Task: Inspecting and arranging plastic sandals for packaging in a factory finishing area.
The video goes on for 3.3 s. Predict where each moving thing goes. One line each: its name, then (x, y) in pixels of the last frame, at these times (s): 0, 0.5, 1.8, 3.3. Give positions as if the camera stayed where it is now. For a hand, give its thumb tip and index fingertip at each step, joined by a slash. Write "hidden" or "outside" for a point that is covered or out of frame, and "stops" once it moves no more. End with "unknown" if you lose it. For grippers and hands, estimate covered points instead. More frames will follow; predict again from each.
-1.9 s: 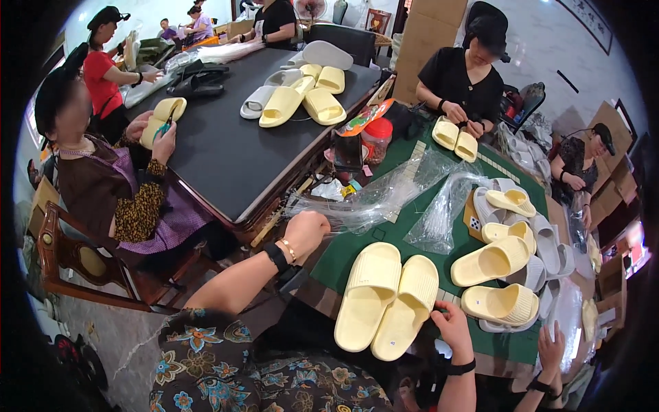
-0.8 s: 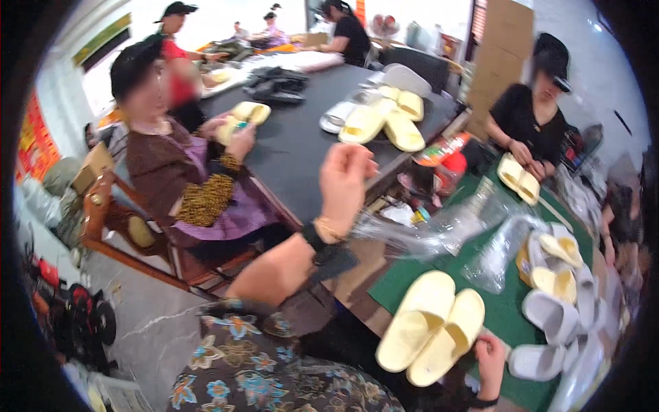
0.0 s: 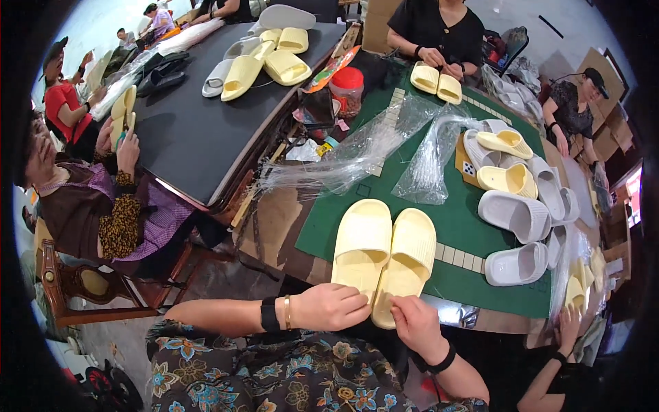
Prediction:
yellow slide sandal, left foot: (361, 250) (361, 250) (354, 255) (356, 274)
yellow slide sandal, right foot: (406, 263) (406, 263) (397, 261) (395, 279)
thin clear plastic tie: (379, 300) (350, 334) (385, 216) (397, 217)
left hand: (351, 315)/(363, 306) (325, 330)/(337, 324) (351, 202)/(335, 211) (391, 216)/(391, 213)
right hand: (394, 309)/(394, 300) (360, 351)/(364, 347) (436, 229)/(440, 235) (403, 224)/(404, 222)

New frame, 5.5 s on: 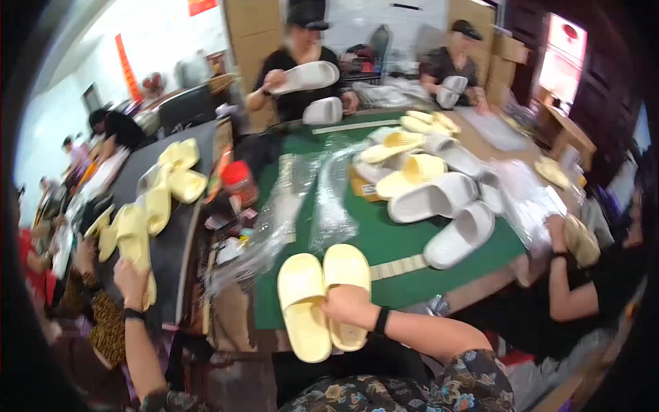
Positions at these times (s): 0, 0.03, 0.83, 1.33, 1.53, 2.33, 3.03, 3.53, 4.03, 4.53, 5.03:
yellow slide sandal, left foot: (304, 307) (301, 306) (427, 173) stops
yellow slide sandal, right foot: (348, 288) (345, 287) (457, 194) stops
yellow slide sandal, left foot: (134, 242) (129, 242) (256, 314) (304, 328) (312, 316) stops
yellow slide sandal, right foot: (144, 278) (141, 276) (327, 294) (369, 295) (364, 297) (356, 308) stops
thin clear plastic tie: hidden hidden hidden hidden hidden hidden (257, 267) (211, 259) (246, 296) (328, 343) (328, 375)
left hand: (146, 266)/(133, 259) (143, 269)/(131, 262) (287, 345)/(283, 333) (301, 331)/(304, 322) (306, 334)/(310, 313) (256, 293)/(251, 289) (259, 273)/(259, 273) (205, 254)/(208, 256) (214, 276)/(220, 278) (306, 342)/(311, 343) (313, 371)/(314, 375)
right hand: (325, 301)/(339, 304) (324, 301)/(337, 304) (365, 268)/(361, 265) (387, 251)/(386, 236) (378, 282)/(380, 251) (367, 304)/(353, 275) (366, 309)/(354, 276) (358, 299)/(351, 270) (347, 306)/(342, 271) (344, 341)/(337, 331) (344, 365)/(340, 376)

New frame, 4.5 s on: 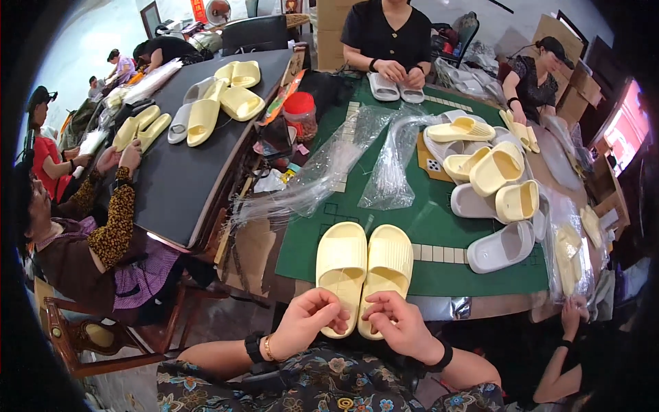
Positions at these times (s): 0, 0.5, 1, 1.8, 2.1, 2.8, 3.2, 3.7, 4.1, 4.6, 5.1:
yellow slide sandal, left foot: (341, 273) (341, 273) (341, 273) (341, 273) (341, 273) (341, 278) (340, 278) (342, 279) (338, 283) stops
yellow slide sandal, right foot: (387, 273) (387, 273) (387, 273) (387, 273) (387, 273) (388, 279) (385, 277) (385, 276) (381, 282) stops
thin clear plastic tie: (356, 312) (337, 343) (336, 351) (356, 298) (363, 287) (376, 240) (373, 228) (382, 208) (369, 215) (369, 225) (372, 221)
left hand: (334, 305)/(338, 307) (324, 336)/(323, 339) (319, 346)/(318, 348) (343, 299)/(344, 302) (340, 287)/(344, 288) (337, 233)/(318, 239) (325, 237)/(319, 234) (357, 207)/(350, 212) (363, 212)/(364, 215) (363, 215)/(365, 214) (367, 220)/(369, 216)
right hand: (373, 314)/(369, 301) (357, 338)/(348, 348) (356, 339)/(349, 350) (375, 293)/(368, 302) (396, 288)/(386, 282) (423, 246)/(419, 250) (413, 229)/(419, 243) (410, 209)/(409, 214) (376, 222)/(374, 225) (372, 229)/(373, 227) (378, 224)/(377, 224)

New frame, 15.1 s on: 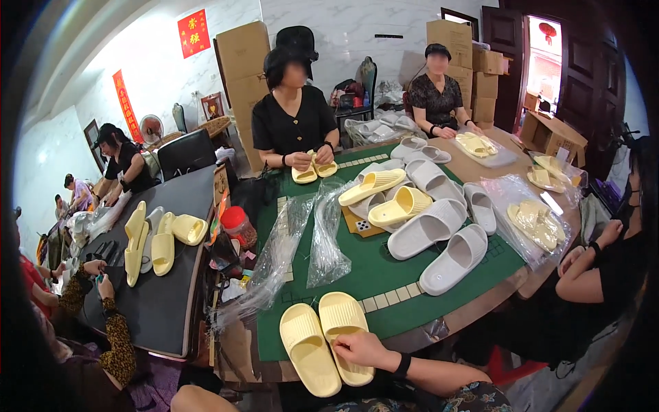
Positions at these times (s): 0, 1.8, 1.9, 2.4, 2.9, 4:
yellow slide sandal, left foot: (309, 349) (313, 349) (312, 349) (393, 208) (370, 220) (370, 220)
yellow slide sandal, right foot: (346, 336) (354, 335) (350, 335) (426, 221) (408, 239) (408, 239)
yellow slide sandal, right foot: (163, 249) (165, 247) (157, 250) (127, 227) (300, 335) (350, 332)
yellow slide sandal, left foot: (188, 230) (188, 230) (188, 230) (158, 281) (300, 393) (313, 346)
left hand: outside (153, 267)/(154, 272) (148, 270)/(151, 275) (106, 272)/(110, 270) (238, 292)/(244, 287) (311, 348)/(291, 313)
right hand: (336, 347)/(337, 347) (326, 345)/(345, 348) (326, 343)/(343, 346) (406, 234)/(413, 243) (384, 307)/(359, 305) (375, 343)/(376, 324)

